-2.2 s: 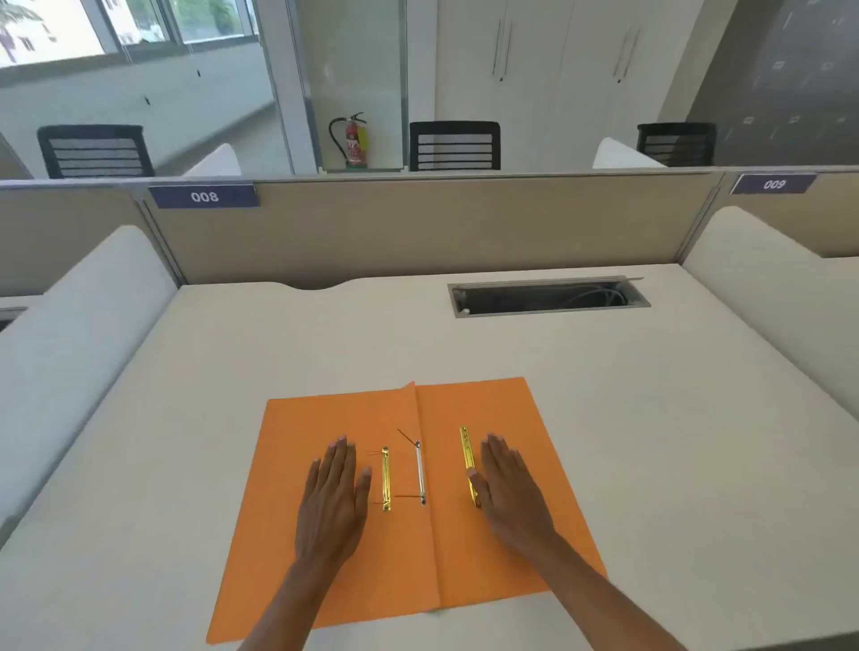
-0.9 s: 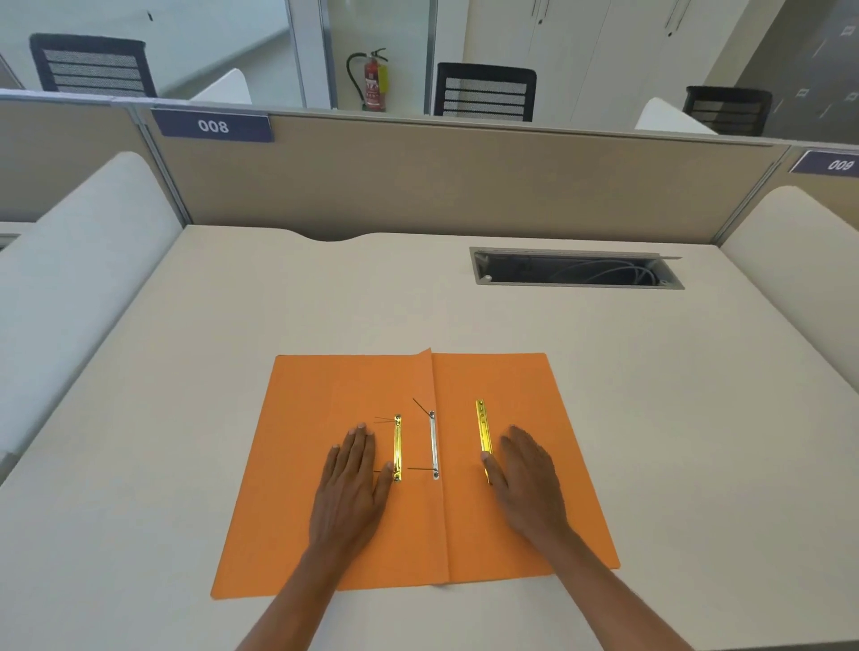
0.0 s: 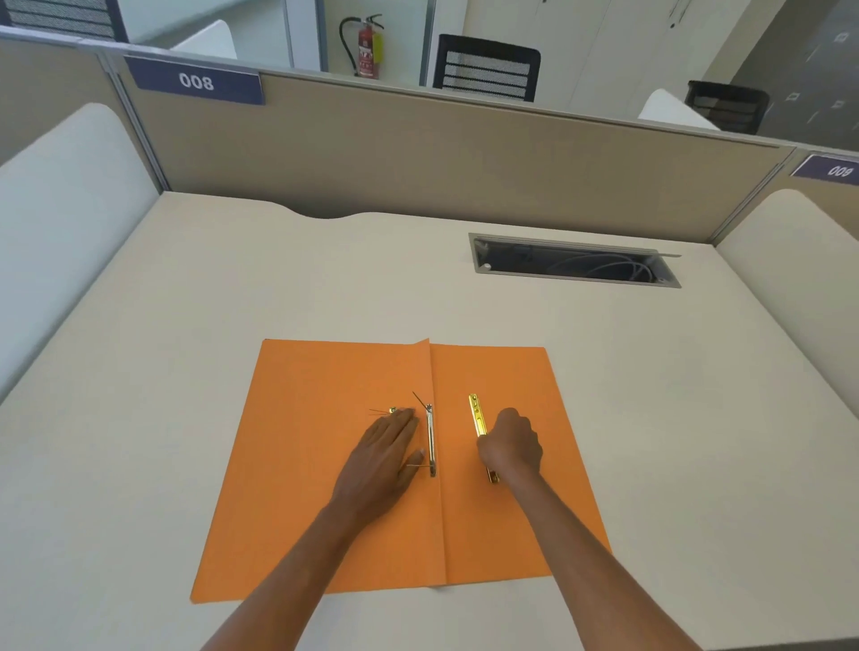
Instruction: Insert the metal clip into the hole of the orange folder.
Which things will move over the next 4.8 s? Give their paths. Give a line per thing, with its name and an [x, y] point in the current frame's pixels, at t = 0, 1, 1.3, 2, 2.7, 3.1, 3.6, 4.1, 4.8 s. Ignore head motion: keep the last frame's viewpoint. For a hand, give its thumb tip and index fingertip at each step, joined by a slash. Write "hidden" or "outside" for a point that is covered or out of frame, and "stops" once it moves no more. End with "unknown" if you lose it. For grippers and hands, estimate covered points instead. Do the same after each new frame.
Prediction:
gold metal clip bar: [482, 435] [471, 436] [463, 415] [467, 423] [458, 426] [460, 425] [457, 425] [442, 426] [440, 431]
left hand: [423, 449]/[415, 418] [425, 451]/[415, 418] [427, 449]/[417, 407] [413, 415]/[413, 405] [421, 421]/[417, 413] [422, 423]/[417, 415] [429, 405]/[432, 404] stops
right hand: [487, 439]/[498, 429] [489, 467]/[496, 463] [459, 442]/[463, 423] [459, 444]/[456, 452] [453, 446]/[453, 452] [456, 445]/[456, 452] [456, 446]/[454, 449] [445, 444]/[441, 451] [440, 450]/[437, 457]

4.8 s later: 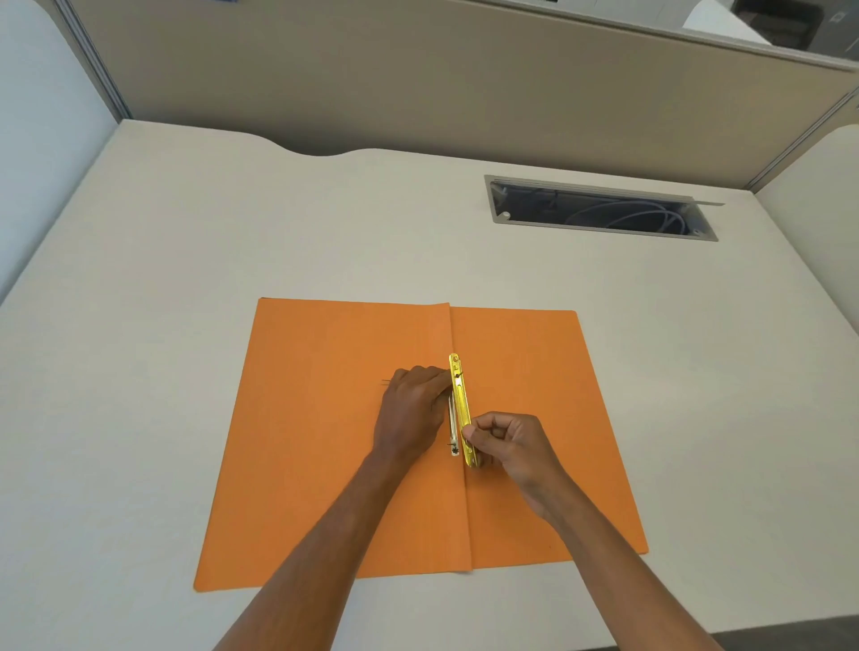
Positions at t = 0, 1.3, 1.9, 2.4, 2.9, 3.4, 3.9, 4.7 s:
left hand: [445, 385]/[452, 383] [443, 450]/[453, 460] [449, 450]/[460, 451] [449, 448]/[467, 443] [444, 465]/[458, 448] [445, 460]/[449, 438] [455, 467]/[453, 429] [457, 465]/[457, 421]

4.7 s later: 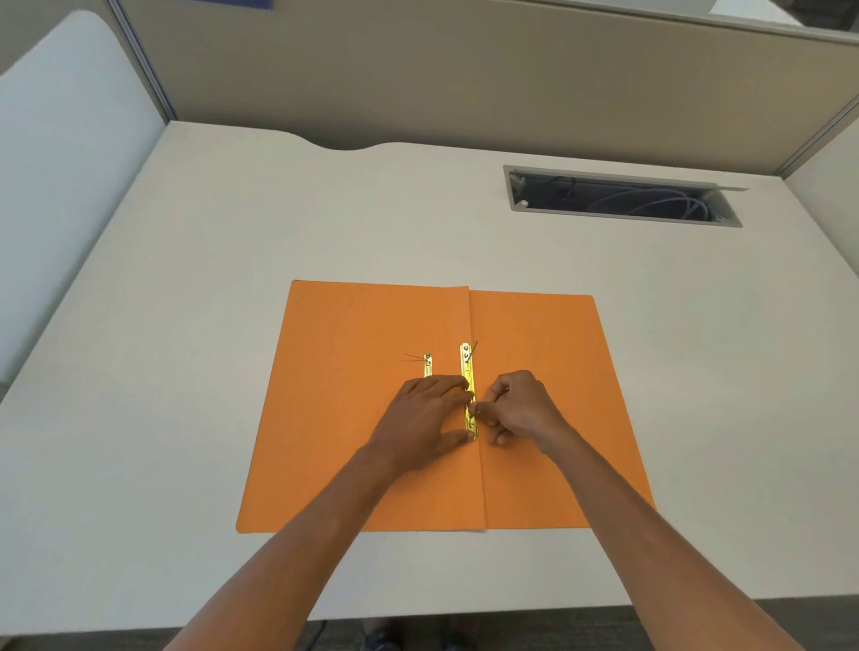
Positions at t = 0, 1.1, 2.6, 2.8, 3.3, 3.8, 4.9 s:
right hand: [472, 409]/[488, 410] [478, 440]/[470, 453] [467, 348]/[469, 351] [474, 348]/[474, 353] [466, 346]/[467, 348] [465, 346]/[467, 350] [517, 342]/[515, 340]

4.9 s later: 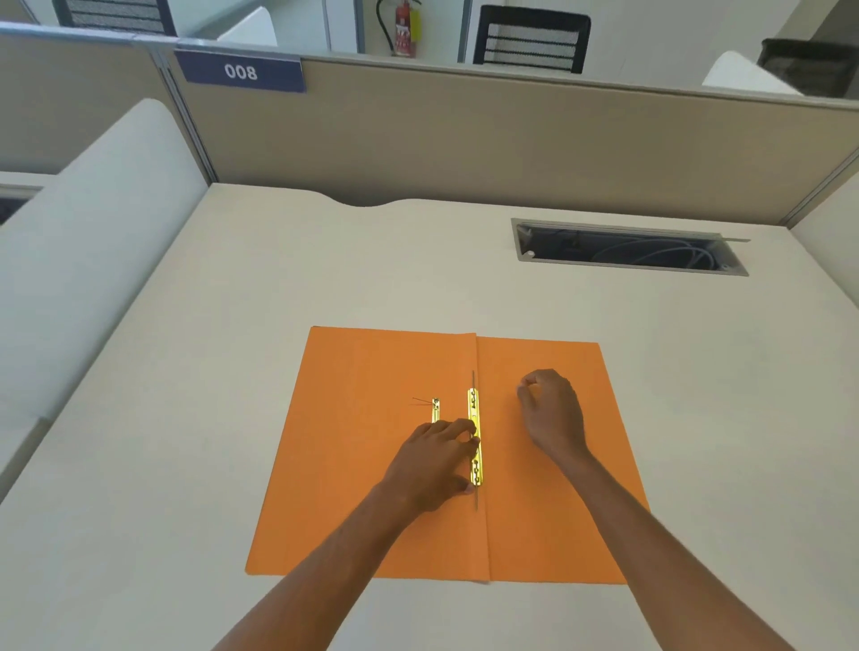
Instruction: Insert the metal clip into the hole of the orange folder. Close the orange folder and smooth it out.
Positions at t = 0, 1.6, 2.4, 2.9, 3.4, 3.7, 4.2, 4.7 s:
orange folder: [460, 452] [460, 452] [518, 453] [553, 434] [557, 447] [543, 454] [539, 457] [538, 422]
left hand: [472, 482]/[478, 439] [333, 540]/[247, 520] [535, 544]/[485, 412] [704, 541]/[644, 419] [744, 546]/[664, 441] [502, 452]/[456, 421] [481, 433]/[486, 430] [481, 411]/[481, 402]
right hand: [523, 388]/[521, 386] [502, 435]/[513, 400] [500, 436]/[514, 398] unknown

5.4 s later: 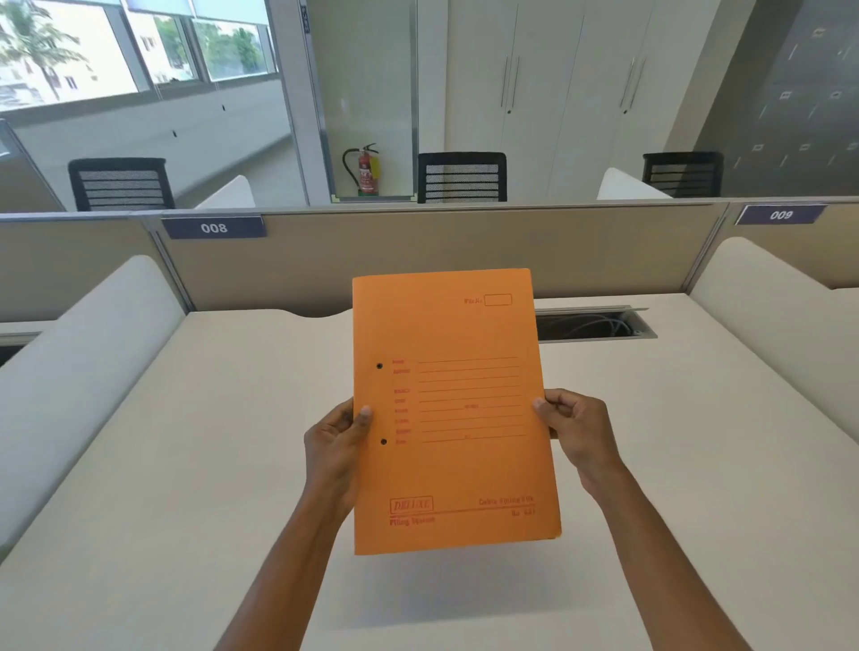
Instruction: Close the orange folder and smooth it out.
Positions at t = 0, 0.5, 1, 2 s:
orange folder: [452, 408] [419, 407] [375, 380] [363, 377]
left hand: [370, 406]/[377, 397] [344, 397]/[348, 397] [314, 371]/[322, 370] [343, 360]/[336, 341]
right hand: [536, 397]/[527, 393] [495, 389]/[483, 391] [429, 371]/[429, 370] [404, 347]/[420, 339]

